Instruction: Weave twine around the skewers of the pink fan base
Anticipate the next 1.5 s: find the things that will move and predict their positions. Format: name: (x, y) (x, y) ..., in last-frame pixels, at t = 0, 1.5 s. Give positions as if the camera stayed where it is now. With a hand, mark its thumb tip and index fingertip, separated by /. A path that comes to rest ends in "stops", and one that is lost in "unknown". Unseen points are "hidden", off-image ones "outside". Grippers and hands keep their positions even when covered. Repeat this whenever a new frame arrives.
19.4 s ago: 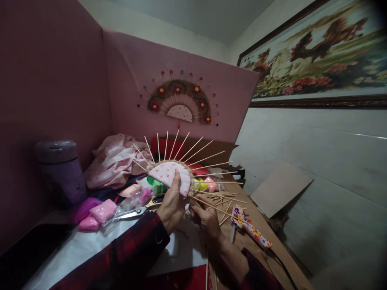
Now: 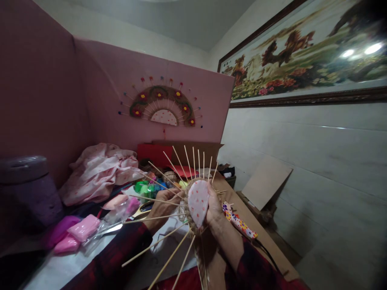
pink semicircular fan base with skewers: (198, 201) (202, 192)
jute twine strand: (177, 196) (160, 179)
left hand: (186, 192)/(186, 202) (148, 173)/(142, 180)
right hand: (209, 184)/(201, 182) (200, 184)/(195, 183)

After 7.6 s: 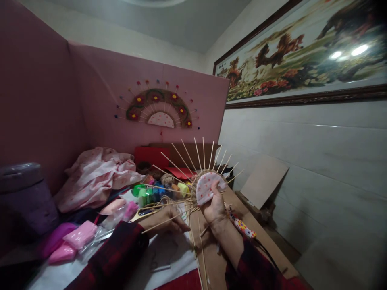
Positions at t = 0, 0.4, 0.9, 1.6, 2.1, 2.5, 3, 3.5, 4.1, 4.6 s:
jute twine strand: (185, 214) (187, 210) (189, 206) (188, 206) (186, 207) (183, 205) (185, 206) (185, 204) stops
left hand: (181, 230)/(186, 231) (184, 220)/(192, 219) (191, 207)/(191, 198) (190, 207)/(193, 201) (187, 202)/(191, 202) (185, 200)/(189, 199) (186, 204)/(188, 200) (185, 202)/(187, 201) (187, 205)/(189, 201) (186, 203)/(187, 204)
right hand: (211, 178)/(206, 177) (215, 179)/(209, 177) (214, 179)/(208, 177) (213, 180)/(205, 178) (210, 183)/(204, 181) (205, 184)/(199, 184) (205, 182)/(199, 182) (205, 183)/(202, 182) stops

